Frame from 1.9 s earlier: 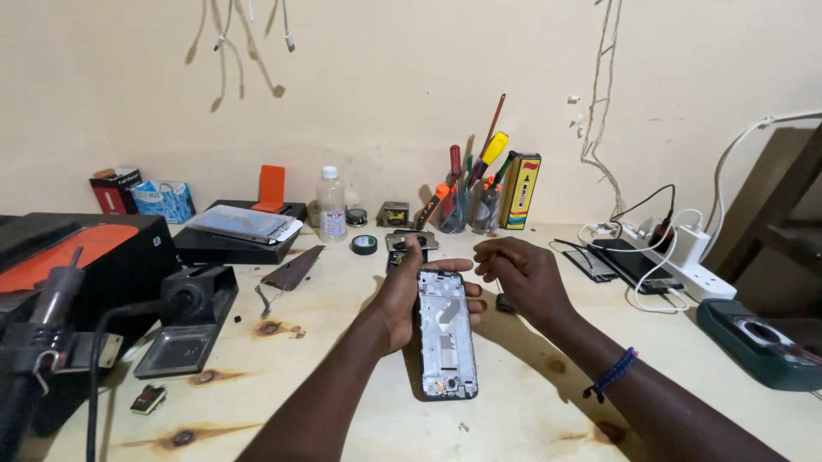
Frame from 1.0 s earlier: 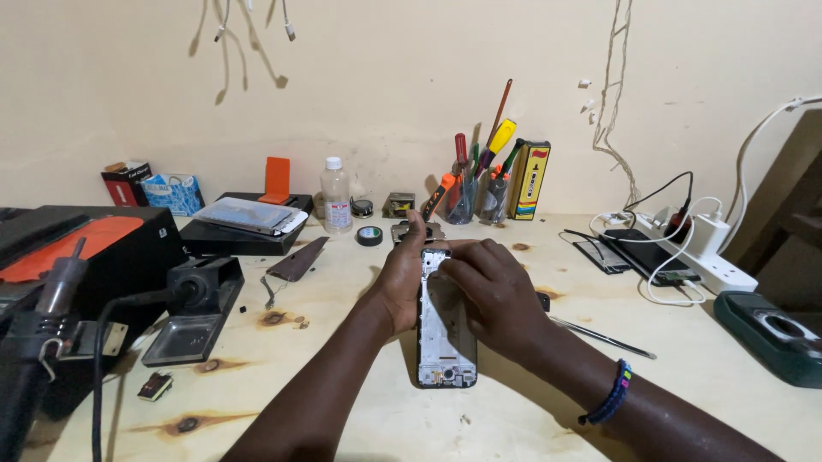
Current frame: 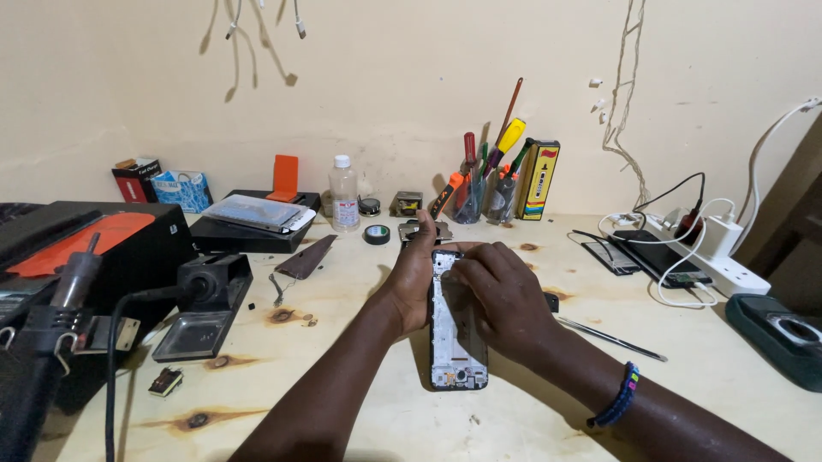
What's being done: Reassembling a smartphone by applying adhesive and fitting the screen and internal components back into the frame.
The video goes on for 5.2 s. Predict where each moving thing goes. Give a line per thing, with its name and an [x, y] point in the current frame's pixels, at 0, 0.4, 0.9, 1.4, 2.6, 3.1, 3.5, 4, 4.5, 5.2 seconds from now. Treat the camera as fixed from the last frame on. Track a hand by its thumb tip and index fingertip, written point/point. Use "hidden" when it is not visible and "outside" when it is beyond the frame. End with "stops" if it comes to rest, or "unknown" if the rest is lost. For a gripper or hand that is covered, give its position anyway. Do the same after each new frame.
left hand: [418, 212]/[492, 247] [415, 212]/[490, 246] [421, 205]/[505, 239] [422, 204]/[509, 236] [425, 204]/[504, 233] [432, 208]/[489, 237] [424, 209]/[484, 240] [428, 190]/[512, 222] stops

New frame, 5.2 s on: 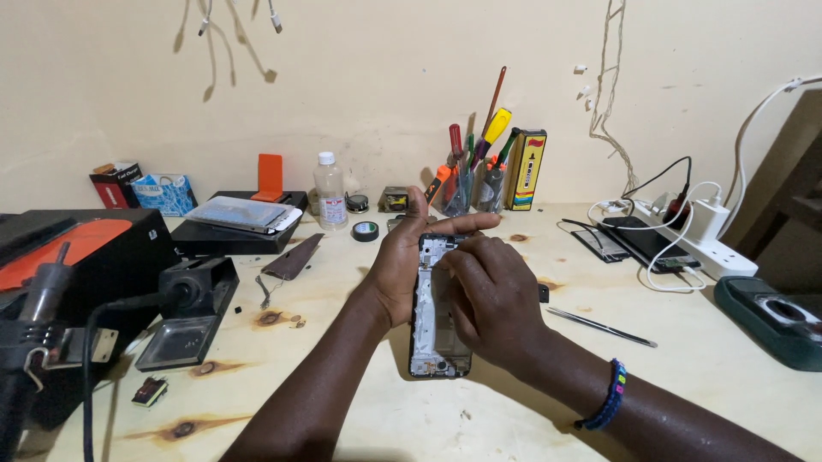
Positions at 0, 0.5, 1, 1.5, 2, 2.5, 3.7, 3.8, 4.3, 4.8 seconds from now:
smartphone frame with exposed silver interior: [441, 308] [437, 306] [432, 315] [434, 317] [438, 319] [440, 320] [433, 312] [434, 312] [434, 311] [425, 325]
left hand: [406, 190]/[496, 218] [400, 192]/[486, 227] [398, 202]/[470, 235] [398, 197]/[475, 237] [393, 195]/[474, 237] [392, 198]/[475, 239] [398, 197]/[478, 239] [396, 197]/[477, 239] [397, 195]/[480, 239] [395, 197]/[477, 251]
right hand: [450, 277]/[437, 261] [466, 264]/[437, 252] [454, 260]/[435, 253] [448, 275]/[436, 260] [448, 276]/[440, 259] [446, 279]/[439, 263] [445, 284]/[438, 272] [444, 286]/[436, 272] [446, 283]/[439, 272] [484, 232]/[462, 218]

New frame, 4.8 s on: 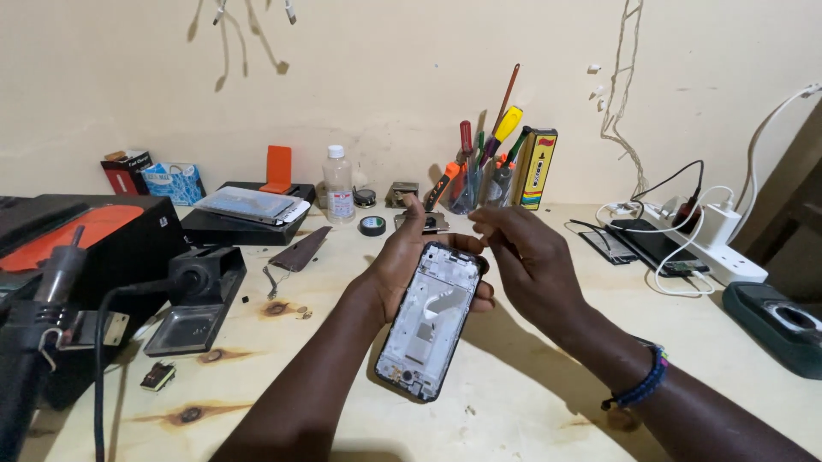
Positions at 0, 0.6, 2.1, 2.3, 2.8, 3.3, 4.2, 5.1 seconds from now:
smartphone frame with exposed silver interior: [430, 321] [424, 331] [438, 315] [438, 316] [439, 316] [435, 316] [446, 302] [450, 263]
left hand: [404, 192]/[485, 249] [427, 196]/[486, 259] [457, 293]/[462, 275] [459, 295]/[465, 275] [459, 295]/[467, 274] [457, 297]/[463, 276] [470, 285]/[475, 258] [448, 210]/[477, 228]
right hand: [493, 230]/[472, 216] [480, 246]/[458, 236] [481, 270]/[465, 262] [472, 282]/[461, 279] [471, 287]/[456, 282] [465, 295]/[453, 281] [496, 244]/[491, 234] [498, 225]/[488, 229]

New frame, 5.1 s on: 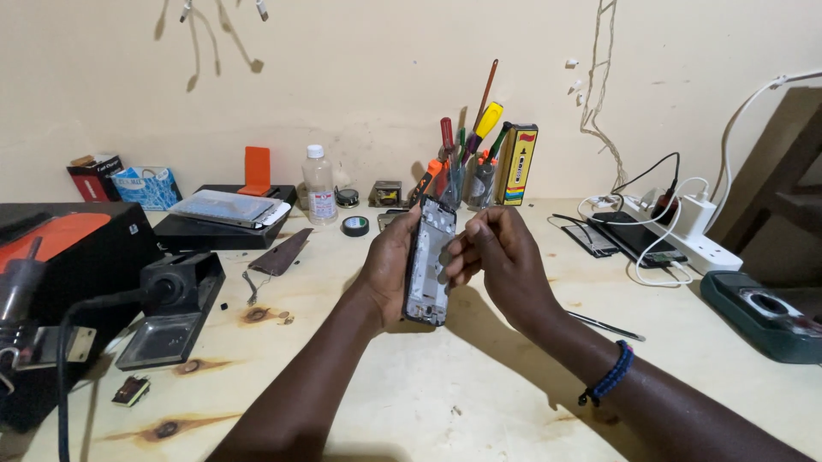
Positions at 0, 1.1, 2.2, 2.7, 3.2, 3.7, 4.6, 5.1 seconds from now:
left hand: [426, 208]/[456, 226] [422, 211]/[443, 208] [422, 215]/[447, 207] [425, 210]/[426, 198] stops
right hand: [476, 222]/[466, 227] [460, 242]/[446, 237] [459, 253]/[456, 235] [467, 235]/[476, 219] [463, 236]/[476, 219] [463, 236]/[473, 220] stops

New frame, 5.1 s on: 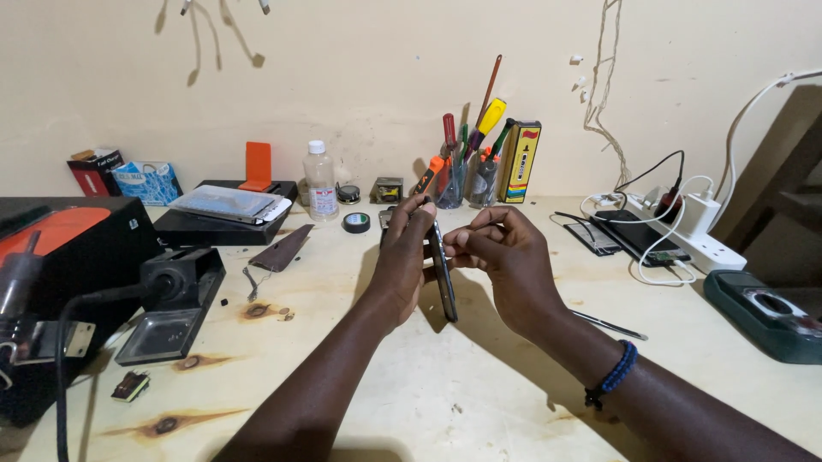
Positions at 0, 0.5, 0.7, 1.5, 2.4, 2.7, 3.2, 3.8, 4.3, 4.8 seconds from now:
left hand: [431, 205]/[427, 195] [432, 205]/[431, 195] [431, 206]/[431, 195] [432, 206]/[431, 196] [434, 205]/[430, 195] [434, 205]/[435, 193] [431, 207]/[431, 195] [437, 207]/[437, 199] [442, 211]/[444, 200] [445, 210]/[450, 203]

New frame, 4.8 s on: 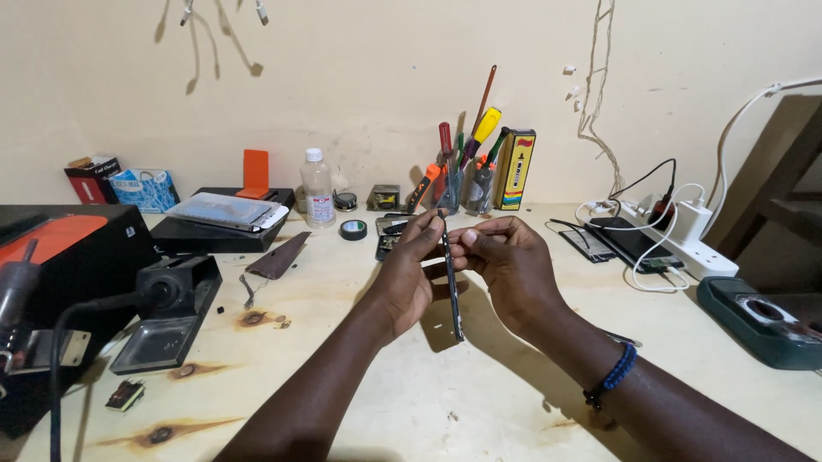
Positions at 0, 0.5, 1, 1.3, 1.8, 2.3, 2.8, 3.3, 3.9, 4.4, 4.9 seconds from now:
smartphone frame with exposed silver interior: [451, 277] [449, 280] [448, 284] [447, 286] [431, 299] [404, 325] [396, 338] stops
left hand: [441, 217]/[446, 210] [429, 212]/[445, 212] [428, 208]/[446, 217] [427, 209]/[449, 215] [443, 224]/[476, 237] [457, 258]/[469, 284] [439, 286]/[440, 301] [438, 290]/[440, 301] [438, 294]/[444, 302] [453, 293]/[457, 299] [449, 265]/[453, 289]
right hand: [467, 233]/[477, 227] [462, 235]/[471, 227] [464, 235]/[473, 228] [475, 228]/[475, 222] [483, 237]/[463, 233] [447, 279]/[431, 261] [438, 290]/[424, 275] [436, 290]/[425, 277] [436, 293]/[428, 281] stops

